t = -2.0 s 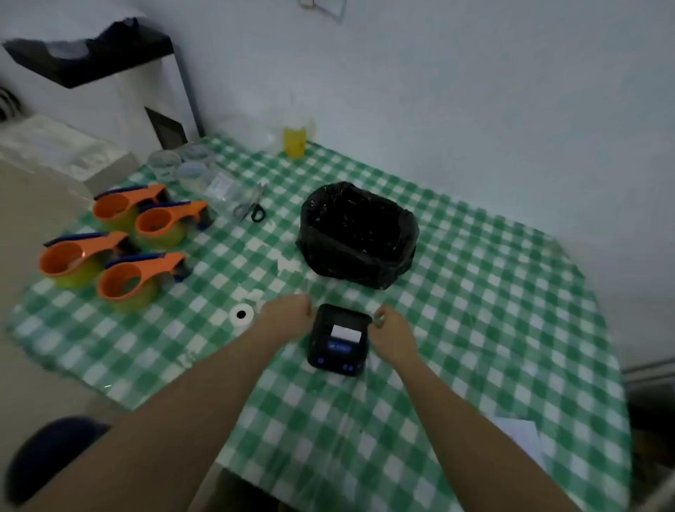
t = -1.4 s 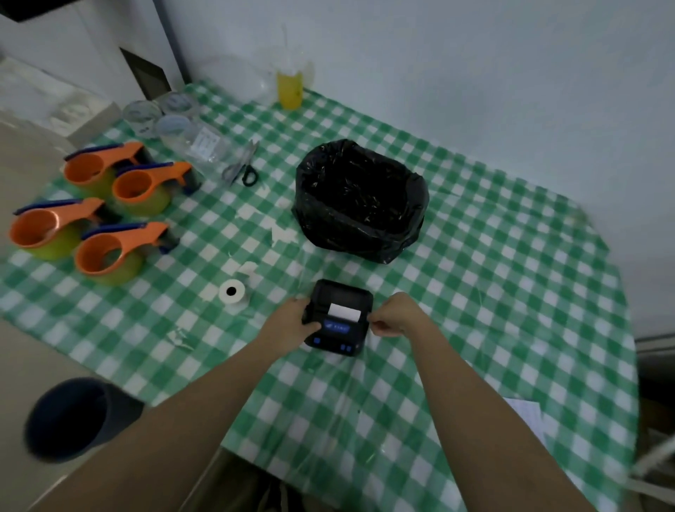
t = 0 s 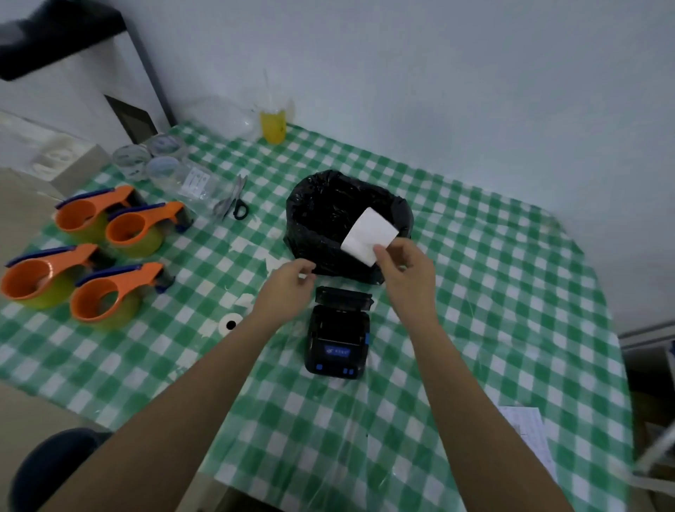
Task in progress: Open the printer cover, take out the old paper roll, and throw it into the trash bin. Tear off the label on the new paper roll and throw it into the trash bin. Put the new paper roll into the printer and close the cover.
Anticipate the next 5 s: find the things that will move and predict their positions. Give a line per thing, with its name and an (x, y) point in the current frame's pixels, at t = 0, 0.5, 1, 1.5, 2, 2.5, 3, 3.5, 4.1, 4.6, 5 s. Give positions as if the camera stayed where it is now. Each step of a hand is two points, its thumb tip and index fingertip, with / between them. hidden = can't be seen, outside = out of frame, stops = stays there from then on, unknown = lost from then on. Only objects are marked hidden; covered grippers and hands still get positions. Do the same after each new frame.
nearly used-up white paper roll: (369, 235) (350, 227) stops
full white paper roll: (231, 325) (234, 324) (237, 324) (286, 299) (298, 297) (302, 285) (308, 257) (323, 271) (328, 290) (343, 288) (345, 300)
small red-bordered label: hidden hidden hidden (300, 294) (313, 296) (318, 286) (352, 219) (352, 247) stops
left hand: (313, 273)/(313, 262) (272, 298)/(256, 277) (241, 332)/(234, 309) (281, 310)/(286, 285) (295, 315)/(304, 281) (299, 300)/(307, 271) (305, 267)/(304, 246) (317, 275)/(319, 254) (326, 283)/(321, 276) (341, 285)/(335, 280) (341, 298)/(344, 289)
right hand: (378, 248)/(378, 256) (327, 261)/(323, 250) (299, 309)/(289, 306) (299, 294)/(294, 283) (321, 288)/(316, 288) (324, 273)/(317, 276) (360, 208)/(362, 208) (332, 275)/(332, 256) (330, 306)/(340, 283) (331, 299)/(357, 263) (347, 316)/(347, 291)

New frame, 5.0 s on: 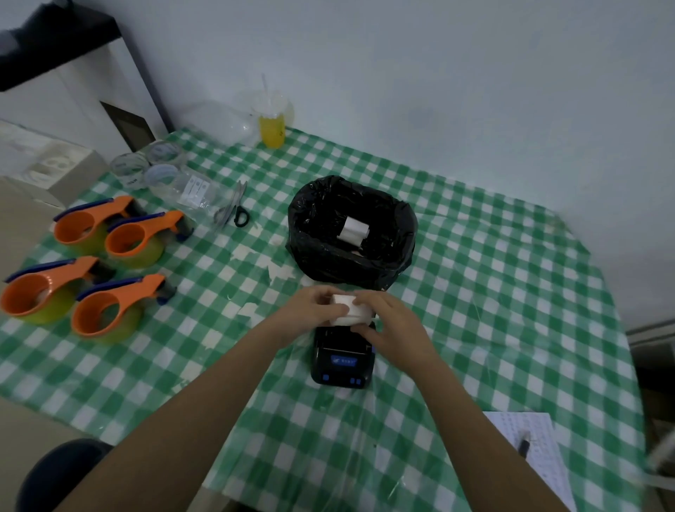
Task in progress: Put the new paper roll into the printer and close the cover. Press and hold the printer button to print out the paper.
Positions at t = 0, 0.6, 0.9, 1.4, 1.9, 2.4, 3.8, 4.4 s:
full white paper roll: (351, 309) (345, 333) (346, 332) (347, 339) (348, 346) stops
left hand: (347, 307)/(350, 298) (329, 302)/(332, 288) (328, 303)/(334, 294) (322, 347)/(331, 329) (324, 362)/(335, 329) (327, 378)/(314, 321) (324, 379)/(321, 335) (325, 377)/(321, 335)
right hand: (354, 326)/(353, 299) (352, 339)/(350, 321) (352, 340)/(355, 346) (349, 352)/(349, 351) (365, 354)/(356, 326) (369, 368)/(376, 341) (366, 374)/(377, 349) (366, 375)/(377, 350)

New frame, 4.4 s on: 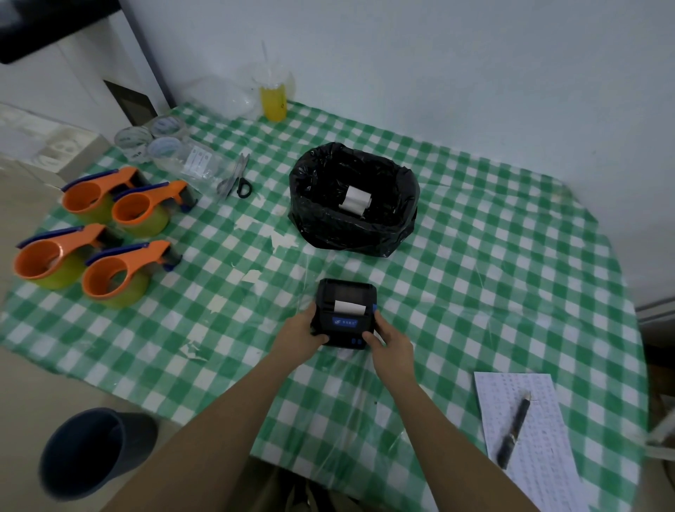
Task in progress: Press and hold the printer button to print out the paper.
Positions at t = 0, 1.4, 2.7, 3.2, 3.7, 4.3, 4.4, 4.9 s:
left hand: (326, 336)/(323, 297) (326, 337)/(323, 297) (326, 337)/(323, 296) (327, 337)/(324, 298) (326, 338)/(321, 299) (322, 330)/(318, 311) stops
right hand: (367, 334)/(378, 312) (367, 334)/(378, 312) (367, 334)/(378, 311) (366, 334)/(377, 311) (367, 334)/(377, 311) (360, 346)/(368, 320) (359, 343)/(367, 318) (361, 341)/(362, 320)

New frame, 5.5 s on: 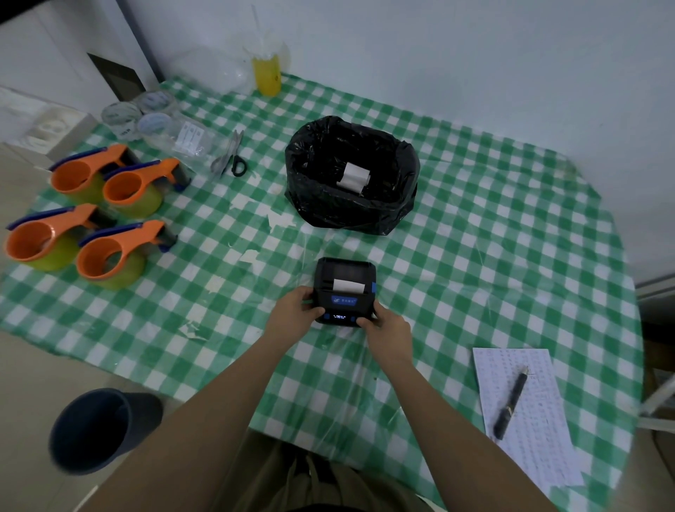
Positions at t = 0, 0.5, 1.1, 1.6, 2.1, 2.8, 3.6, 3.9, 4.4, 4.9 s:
left hand: (320, 308)/(316, 292) (320, 309)/(315, 291) (321, 308)/(315, 292) (321, 308)/(316, 292) (321, 308)/(315, 292) (321, 309)/(315, 292) (322, 308)/(316, 292) (321, 308)/(315, 293) (321, 308)/(315, 293) (322, 284)/(317, 263)
right hand: (360, 318)/(363, 300) (361, 318)/(363, 298) (361, 318)/(363, 299) (361, 319)/(362, 298) (361, 317)/(363, 297) (362, 317)/(365, 297) (361, 317)/(365, 296) (362, 318)/(365, 297) (361, 318)/(366, 296) (386, 281)/(398, 265)

